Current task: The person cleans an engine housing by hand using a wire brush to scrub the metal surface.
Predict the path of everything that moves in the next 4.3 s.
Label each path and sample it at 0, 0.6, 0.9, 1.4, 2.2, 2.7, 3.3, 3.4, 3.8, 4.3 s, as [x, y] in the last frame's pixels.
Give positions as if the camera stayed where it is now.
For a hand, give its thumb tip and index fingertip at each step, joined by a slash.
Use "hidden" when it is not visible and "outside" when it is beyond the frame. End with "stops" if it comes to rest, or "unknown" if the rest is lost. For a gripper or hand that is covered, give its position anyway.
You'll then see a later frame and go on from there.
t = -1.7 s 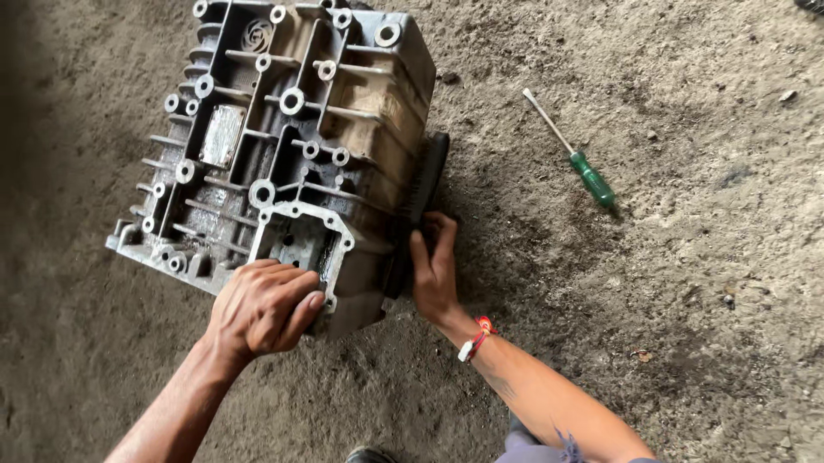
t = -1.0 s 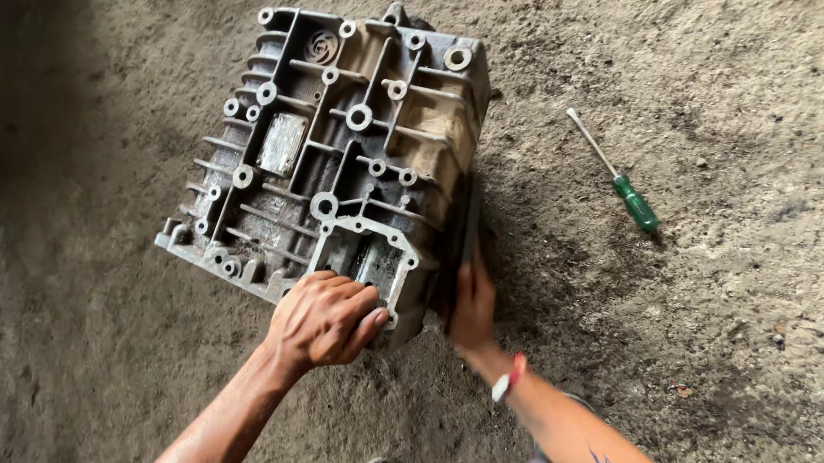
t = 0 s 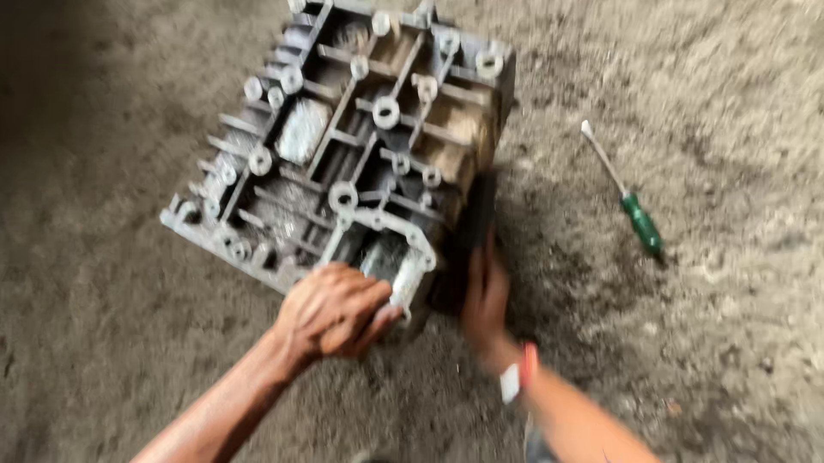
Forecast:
dark-handled wire brush: [479, 229] [520, 176] [477, 272] [491, 236] [475, 258] [484, 247] [481, 252] [488, 234] [480, 252] [490, 222]
right hand: [481, 247]/[483, 223] [516, 201]/[504, 200] [473, 307]/[483, 282] [482, 281]/[495, 251] [475, 282]/[482, 249] [475, 277]/[488, 246] [472, 284]/[486, 252] [475, 278]/[488, 248] [471, 281]/[487, 250] [473, 273]/[489, 245]

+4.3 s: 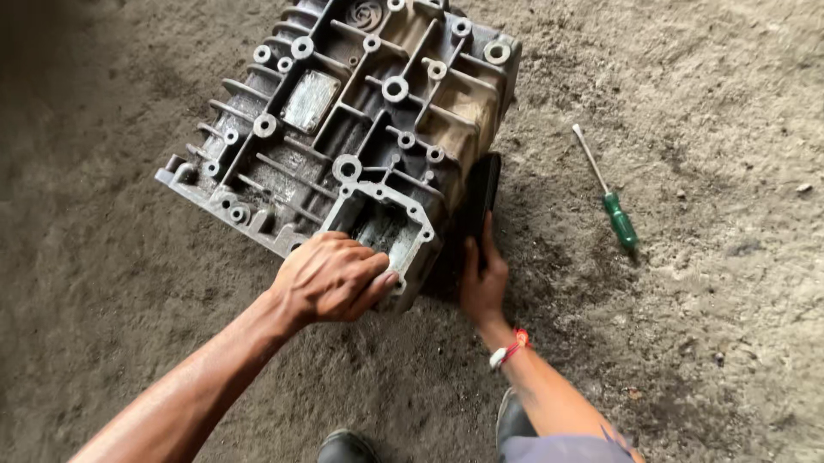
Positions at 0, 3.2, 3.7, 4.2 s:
ribbed metal engine housing: [354, 135] hidden [353, 173] [375, 126]
dark-handled wire brush: [487, 206] [470, 306] [546, 308] [500, 258]
right hand: [467, 254]/[483, 228] [470, 335]/[489, 311] [548, 347]/[561, 305] [499, 302]/[511, 264]

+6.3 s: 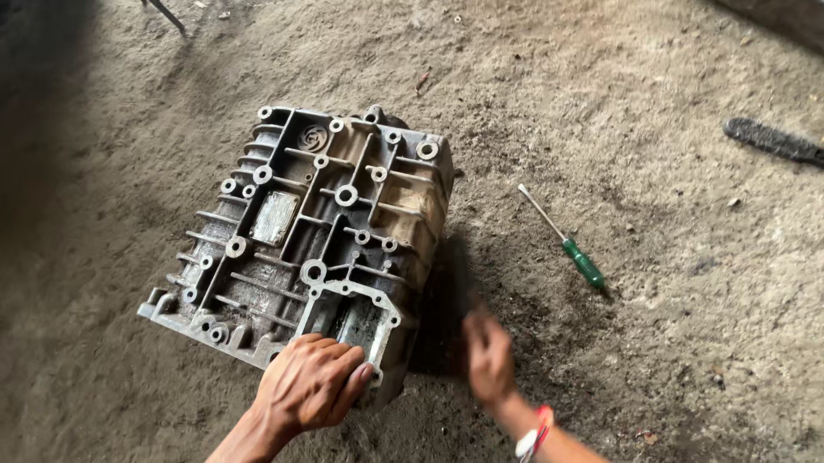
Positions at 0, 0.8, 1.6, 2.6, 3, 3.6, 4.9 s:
ribbed metal engine housing: [313, 251] [310, 250] [302, 253] [301, 246] [302, 245] [299, 248] [295, 255]
dark-handled wire brush: [465, 296] [460, 226] [453, 250] [454, 256] [445, 281] [456, 180] [463, 251]
right hand: [468, 315]/[468, 288] [456, 240]/[451, 240] [454, 266]/[449, 245] [446, 276]/[453, 251] [441, 308]/[447, 281] [452, 204]/[446, 207] [463, 275]/[467, 251]

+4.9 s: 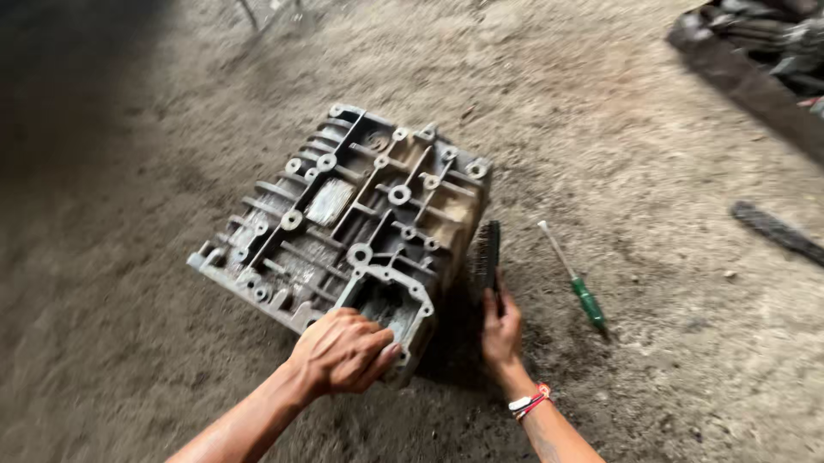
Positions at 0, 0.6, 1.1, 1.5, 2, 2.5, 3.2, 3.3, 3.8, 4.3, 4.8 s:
ribbed metal engine housing: [354, 238] [364, 235] [366, 236] [331, 247] [323, 244] [326, 237] [329, 237] [332, 237] [345, 250] [350, 262] [287, 261]
dark-handled wire brush: [491, 270] [569, 396] [632, 393] [610, 392] [545, 363] [580, 256] [526, 279] [549, 268] [538, 228] [521, 243] [440, 169]
left hand: [396, 350]/[373, 352] [415, 358]/[370, 350] [417, 348]/[380, 353] [370, 361]/[342, 354] [307, 351]/[315, 318] [310, 359]/[317, 320] [340, 334]/[311, 337] [343, 335]/[313, 342] [341, 370]/[319, 373] [313, 368]/[291, 375] [192, 241]/[166, 252]
right hand: [488, 292]/[493, 272] [557, 427]/[578, 402] [614, 431]/[641, 400] [596, 441]/[626, 407] [543, 412]/[568, 371] [624, 324]/[629, 299] [504, 304]/[510, 312] [525, 291]/[526, 302] [514, 253]/[510, 252] [503, 259]/[488, 260] [424, 208]/[419, 209]

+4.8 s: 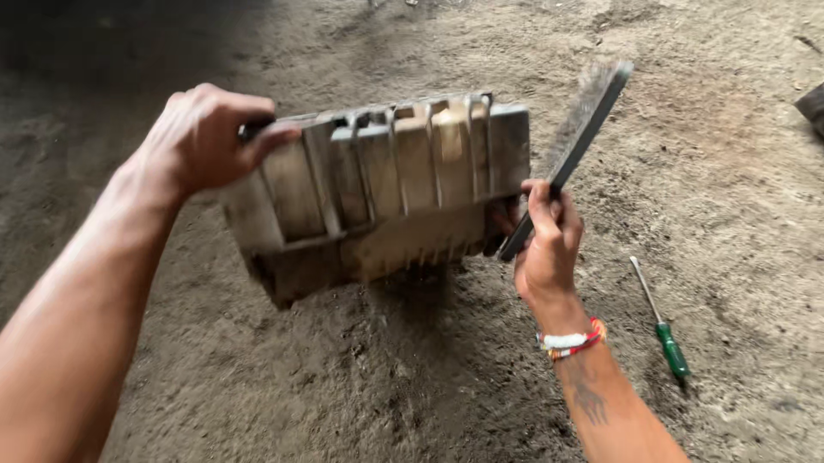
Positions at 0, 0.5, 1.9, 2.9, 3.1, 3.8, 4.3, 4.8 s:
ribbed metal engine housing: [380, 193] [372, 139] [364, 127] [379, 129] [367, 126] [378, 124] [372, 123] [378, 131]
dark-handled wire brush: [573, 148] [515, 134] [441, 60] [465, 102] [463, 85] [464, 44] [470, 76] [483, 157]
left hand: [295, 139]/[261, 142] [307, 23]/[279, 12] [329, 6]/[299, 2] [333, 13]/[312, 15] [320, 4]/[317, 9] [329, 8]/[305, 17] [321, 1]/[299, 8] [326, 9]/[298, 14]
right hand: [540, 184]/[528, 186] [502, 173]/[512, 156] [449, 94]/[449, 58] [471, 138]/[470, 98] [469, 122]/[468, 79] [478, 84]/[478, 47] [477, 115]/[478, 74] [484, 199]/[488, 155]

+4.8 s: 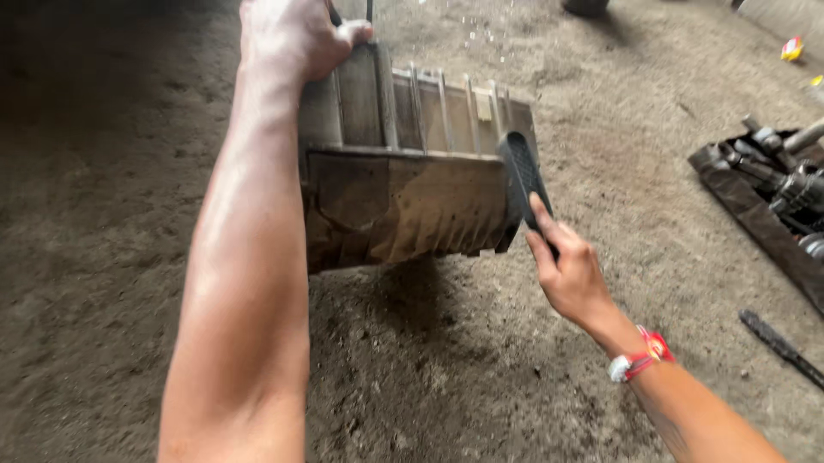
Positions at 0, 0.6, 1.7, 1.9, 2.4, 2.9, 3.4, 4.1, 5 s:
ribbed metal engine housing: [406, 157] [411, 149] [410, 153] [422, 151] [413, 155] [410, 150] [407, 148] [406, 155] [405, 160]
dark-handled wire brush: [527, 190] [522, 70] [537, 170] [536, 63] [499, 92] [489, 66] [495, 130] [484, 65] [505, 186]
left hand: [369, 24]/[328, 24] [382, 22]/[343, 14] [368, 27]/[331, 24] [382, 25]/[339, 18] [372, 29]/[318, 28] [375, 25]/[336, 18] [370, 12]/[331, 7] [370, 21]/[325, 14] [362, 33]/[318, 34]
right hand: [528, 231]/[532, 189] [529, 106]/[535, 71] [537, 199]/[539, 160] [536, 94]/[542, 60] [497, 128]/[501, 88] [498, 106]/[494, 75] [496, 175]/[496, 129] [486, 102]/[487, 67] [519, 208]/[515, 167]

